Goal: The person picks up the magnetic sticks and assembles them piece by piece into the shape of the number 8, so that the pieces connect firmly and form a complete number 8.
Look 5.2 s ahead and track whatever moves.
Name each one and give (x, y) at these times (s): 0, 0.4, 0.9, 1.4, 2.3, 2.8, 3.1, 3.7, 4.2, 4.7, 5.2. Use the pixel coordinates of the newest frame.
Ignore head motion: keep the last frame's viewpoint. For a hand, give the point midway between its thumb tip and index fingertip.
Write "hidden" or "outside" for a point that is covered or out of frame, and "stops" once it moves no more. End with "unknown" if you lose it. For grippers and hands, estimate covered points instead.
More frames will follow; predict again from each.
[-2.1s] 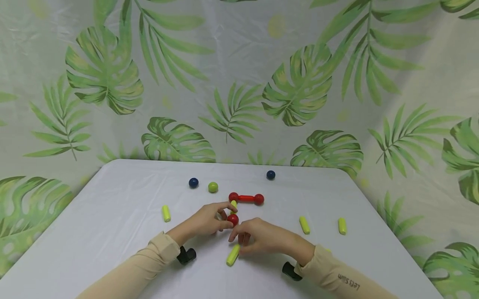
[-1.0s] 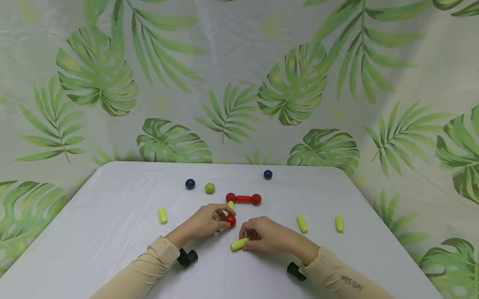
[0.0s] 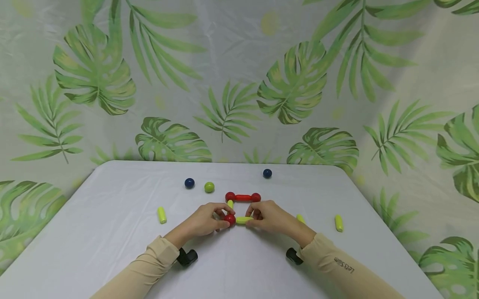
green magnetic ball: (209, 187) (209, 187) (209, 187) (209, 187) (209, 187) (209, 187) (208, 187) (208, 187) (211, 188) (226, 181) (249, 191)
right hand: (250, 221) (250, 221) (250, 219) (245, 203) (222, 184) (211, 187) (210, 188) (211, 189) (214, 189) (228, 183) (251, 192)

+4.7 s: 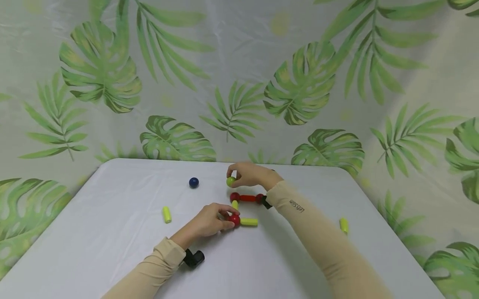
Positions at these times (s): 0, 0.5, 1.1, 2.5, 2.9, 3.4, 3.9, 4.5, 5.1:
green magnetic ball: (231, 181) (255, 192) (266, 215) (266, 223) stops
left hand: (239, 220) (240, 219) (240, 219) (234, 202) (237, 199) (241, 201) (241, 201) stops
right hand: (233, 184) (256, 193) (268, 216) (266, 223) (280, 214) (303, 215) (311, 219) (307, 218) (302, 214)

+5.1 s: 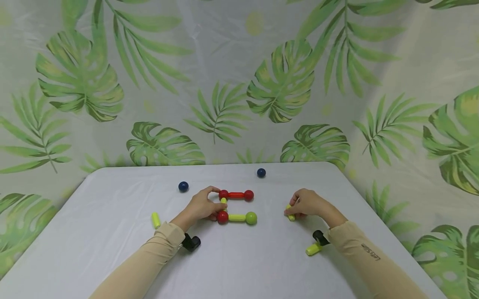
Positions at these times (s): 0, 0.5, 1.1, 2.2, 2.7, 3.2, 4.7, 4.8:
yellow-green magnetic stick: (290, 213) (284, 208) (273, 203) (252, 204) (251, 205) (249, 203) stops
right hand: (291, 210) (286, 205) (276, 200) (256, 203) (255, 203) stops

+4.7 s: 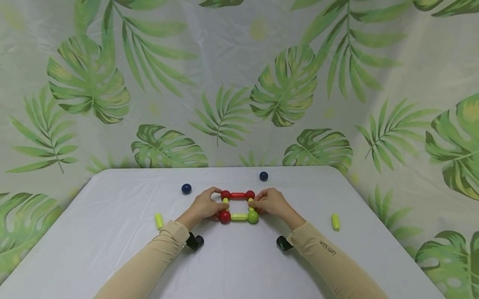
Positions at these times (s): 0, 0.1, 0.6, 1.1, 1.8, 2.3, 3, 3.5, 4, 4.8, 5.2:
yellow-green magnetic stick: (159, 221) (159, 221) (159, 221) (159, 221) (159, 221) (159, 221) (160, 221) (162, 223) (165, 224) (184, 227) (196, 231)
left hand: (230, 199) (230, 199) (230, 199) (223, 195) (188, 193) (166, 205) (168, 216) (168, 221) (170, 224) (188, 227) (200, 231)
right hand: (255, 203) (255, 203) (255, 203) (253, 201) (235, 209) (230, 215) stops

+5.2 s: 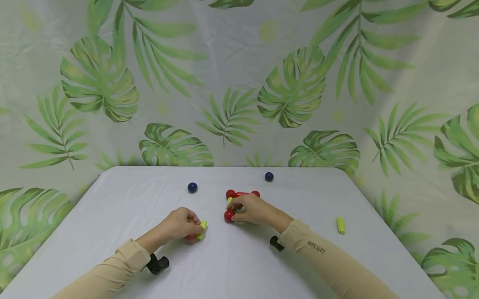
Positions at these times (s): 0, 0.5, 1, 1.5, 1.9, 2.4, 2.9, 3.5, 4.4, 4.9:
yellow-green magnetic stick: (202, 230) (218, 231) (227, 229) stops
left hand: (206, 230) (222, 231) (230, 229) (232, 228) (233, 228) (234, 227) (232, 226) (218, 209) (196, 182) (197, 181)

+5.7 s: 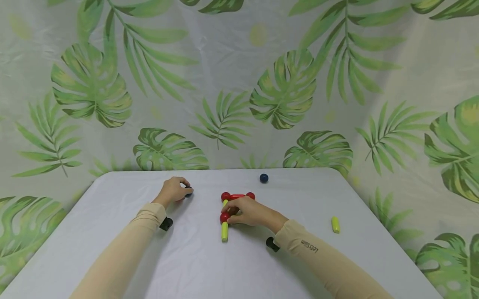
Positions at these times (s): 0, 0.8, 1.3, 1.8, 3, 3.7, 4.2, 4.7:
dark blue magnetic ball: (188, 192) (192, 194) (202, 213) (211, 234) (222, 244) stops
left hand: (195, 187) (200, 193) (208, 212) (216, 232) (225, 243) (230, 242) stops
right hand: (228, 218) (228, 216) (228, 216) (228, 216) (228, 216) (228, 216) (228, 216) (248, 205)

